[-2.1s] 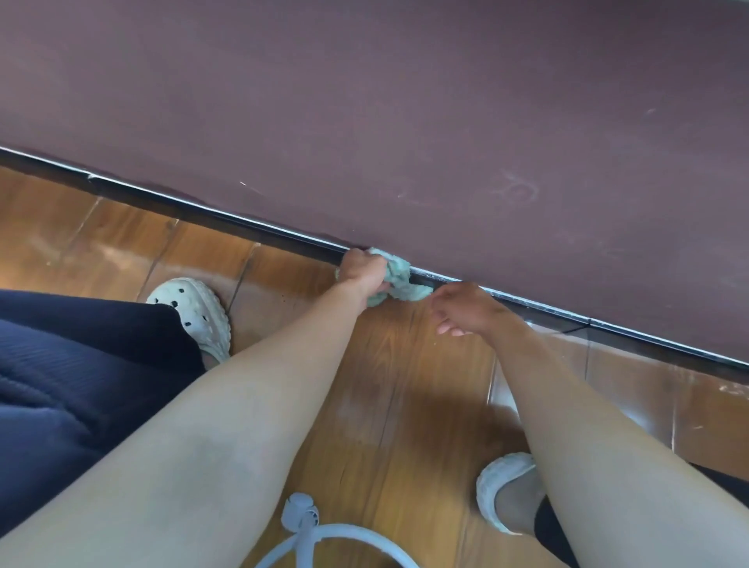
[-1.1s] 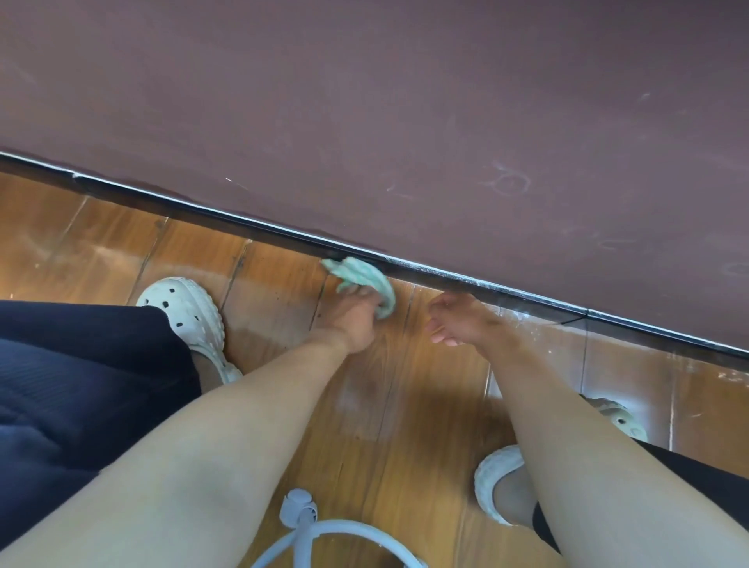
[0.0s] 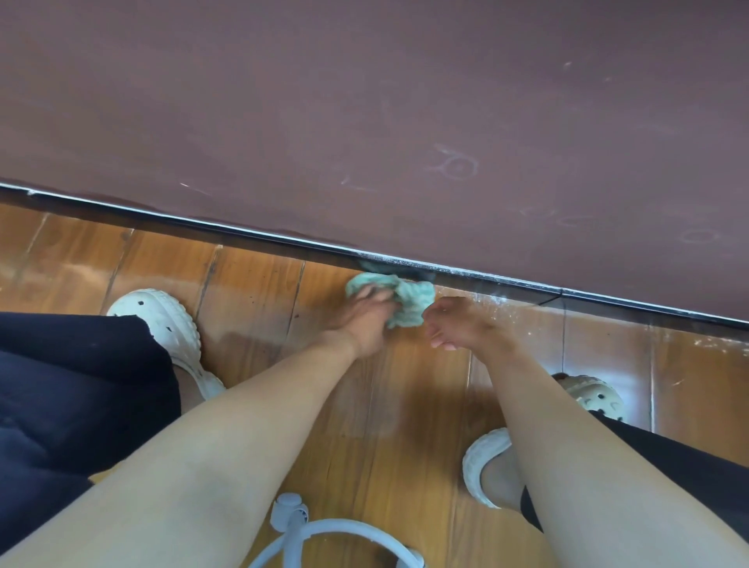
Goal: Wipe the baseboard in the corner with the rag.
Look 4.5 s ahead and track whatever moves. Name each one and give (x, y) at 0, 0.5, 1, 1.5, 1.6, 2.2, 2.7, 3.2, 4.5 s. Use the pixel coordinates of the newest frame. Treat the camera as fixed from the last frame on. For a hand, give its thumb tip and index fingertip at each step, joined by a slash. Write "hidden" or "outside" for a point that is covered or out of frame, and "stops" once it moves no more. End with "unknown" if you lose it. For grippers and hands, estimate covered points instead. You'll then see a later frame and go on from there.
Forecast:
light green rag: (398, 296) (390, 291) (340, 277) (362, 277) (342, 270) (432, 311) (374, 276) (364, 255) (424, 273)
left hand: (382, 326)/(402, 302) (363, 322)/(383, 290) (342, 314)/(328, 284) (349, 269)/(339, 279) (336, 260)/(327, 267) (426, 324)/(431, 277) (352, 278)/(356, 265) (360, 252)/(353, 251) (411, 269)/(402, 267)
right hand: (431, 315)/(424, 319) (433, 316)/(423, 319) (439, 316)/(426, 319) (447, 309)/(436, 314) (448, 307)/(437, 314) (446, 317)/(457, 305) (467, 292)/(461, 300) (482, 304)/(473, 314) (501, 317)/(489, 322)

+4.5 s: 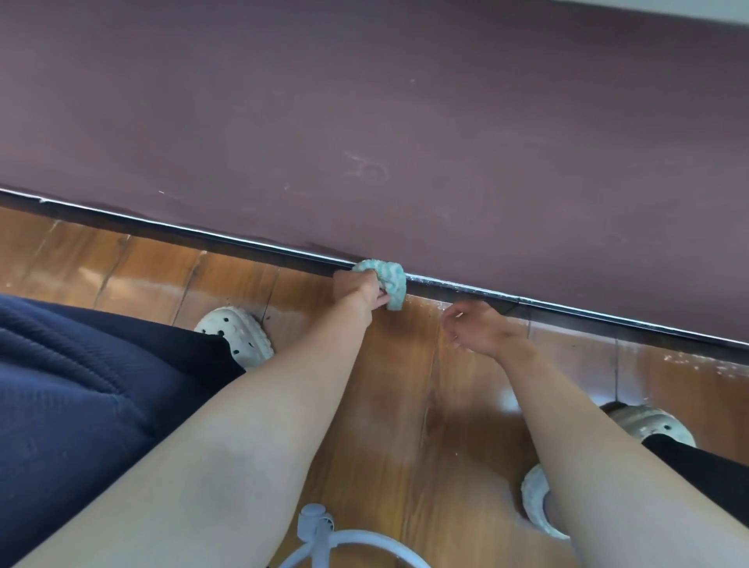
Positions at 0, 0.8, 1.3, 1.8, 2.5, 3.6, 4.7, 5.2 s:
light green rag: (386, 280) (361, 278) (358, 276) (391, 284) (397, 286) (445, 294) (481, 301) (499, 319)
left hand: (373, 275)/(367, 274) (355, 259)/(341, 264) (348, 265)/(330, 266) (376, 273)/(360, 273) (382, 270)/(350, 279) (432, 286)/(422, 287) (466, 291)/(447, 292) (487, 312)/(484, 305)
right hand: (452, 321)/(441, 326) (459, 332)/(446, 336) (466, 334)/(454, 337) (486, 338)/(473, 339) (506, 327)/(494, 333) (515, 329)/(504, 335) (538, 337)/(527, 344) (552, 352)/(536, 354)

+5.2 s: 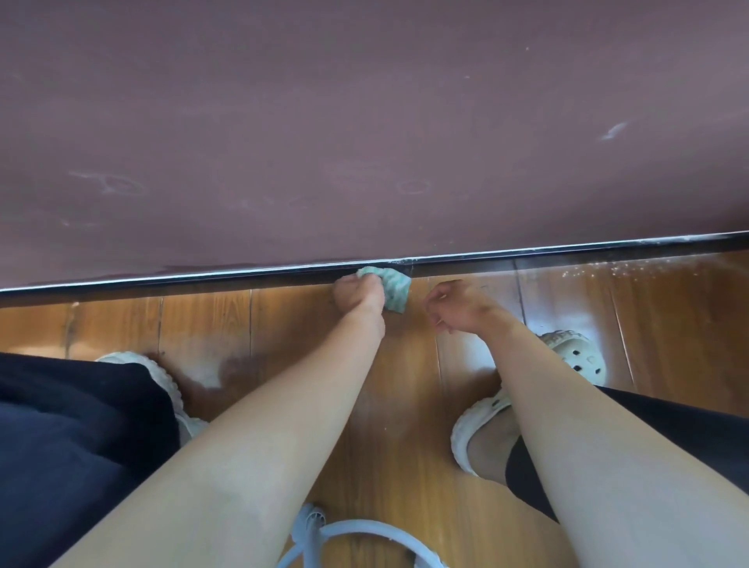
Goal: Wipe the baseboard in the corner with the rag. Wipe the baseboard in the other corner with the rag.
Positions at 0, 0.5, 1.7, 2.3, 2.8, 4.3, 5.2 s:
light green rag: (390, 286) (357, 292) (364, 292) (416, 296) (404, 314) (431, 267) (405, 266)
left hand: (376, 283)/(372, 277) (365, 308)/(360, 287) (360, 321)/(377, 287) (407, 328)/(428, 310) (394, 331)/(410, 320) (376, 276)/(386, 269) (349, 289)/(359, 287)
right hand: (438, 306)/(426, 312) (422, 301)/(416, 305) (429, 311)/(424, 313) (434, 307)/(430, 315) (440, 309)/(433, 315) (426, 265)/(430, 261) (409, 258)/(419, 256)

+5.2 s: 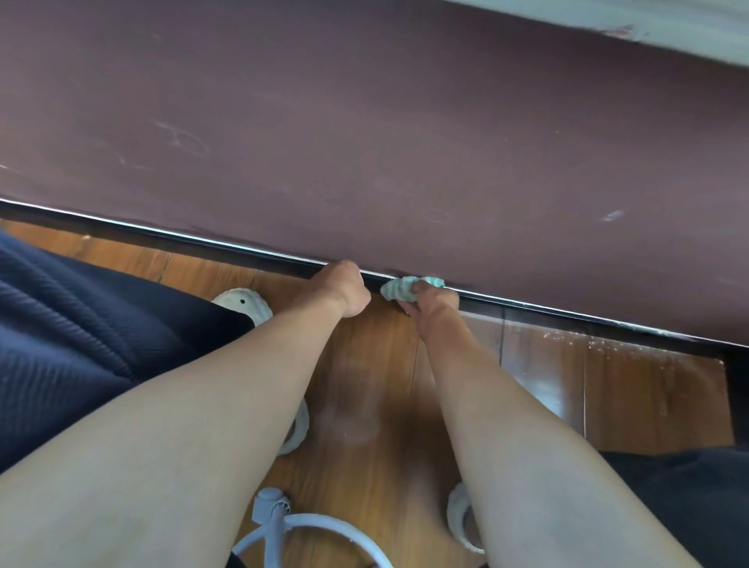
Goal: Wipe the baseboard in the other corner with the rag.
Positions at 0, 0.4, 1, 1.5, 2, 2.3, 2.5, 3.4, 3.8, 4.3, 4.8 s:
light green rag: (406, 287) (417, 291) (389, 283) (484, 306) (445, 301) (422, 298) (428, 300) (524, 306) (571, 320) (536, 338) (511, 311)
left hand: (351, 292)/(360, 293) (360, 293)/(367, 295) (369, 293)/(370, 296) (397, 303)/(406, 313) (403, 301)/(411, 309) (396, 298)/(403, 305) (402, 301)/(409, 308) (476, 304)/(483, 307) (526, 318)/(529, 324) (514, 329)/(515, 338) (508, 318)/(507, 325)
right hand: (412, 281)/(421, 281) (427, 290)/(427, 291) (388, 282)/(397, 282) (487, 308)/(493, 302) unknown

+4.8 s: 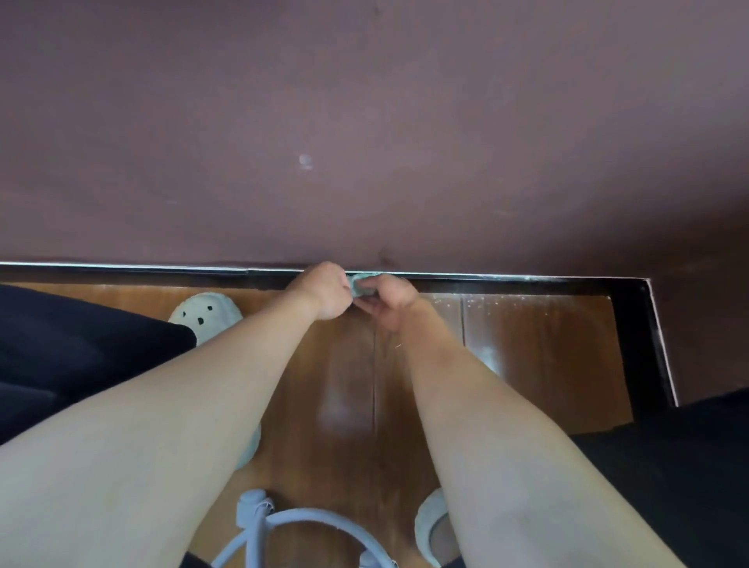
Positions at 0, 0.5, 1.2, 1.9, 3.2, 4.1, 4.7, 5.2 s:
light green rag: (363, 283) (367, 277) (364, 282) (362, 290) (420, 305) (461, 301) (415, 296) (437, 297)
left hand: (343, 292)/(349, 299) (343, 294)/(350, 300) (337, 293)/(346, 299) (326, 298)/(328, 303) (357, 296)/(369, 307) (397, 304)/(402, 313) (383, 298)/(388, 313) (381, 300)/(394, 309)
right hand: (357, 290)/(359, 282) (373, 279)/(379, 276) (364, 280)/(381, 275) (374, 288)/(378, 284) (431, 314)/(437, 306) (436, 326)/(448, 308) (408, 321)/(405, 304) (448, 301)/(439, 293)

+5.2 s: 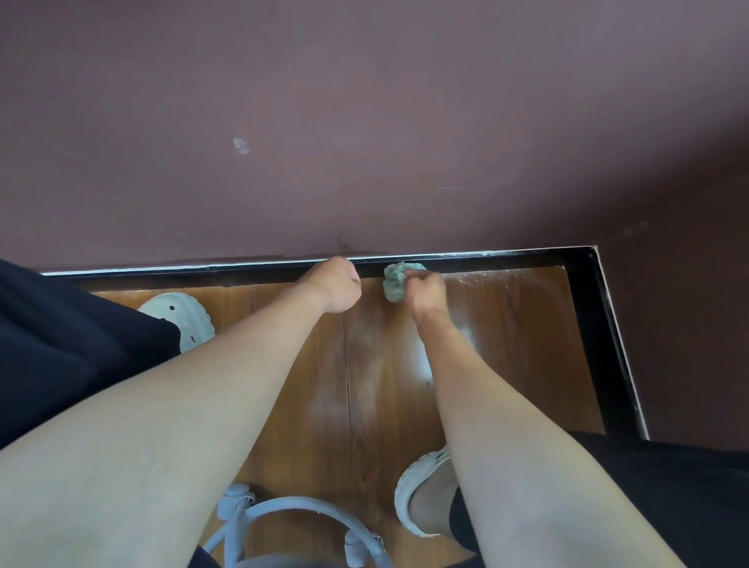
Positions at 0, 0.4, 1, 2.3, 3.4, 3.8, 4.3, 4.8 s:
light green rag: (400, 279) (438, 262) (412, 272) (467, 273) (437, 268) (442, 271) (446, 271) (424, 272)
left hand: (343, 284)/(356, 292) (343, 288)/(356, 295) (356, 282)/(364, 296) (446, 260)/(450, 269) (406, 275)/(410, 284) (399, 274)/(405, 284) (393, 275)/(400, 286) (394, 279)/(397, 289)
right hand: (410, 282)/(402, 275) (447, 276)/(440, 259) (424, 288)/(412, 273) (483, 277)/(477, 265) (436, 275)/(445, 253) (434, 277)/(445, 256) (445, 277)/(462, 255) (429, 283)/(427, 256)

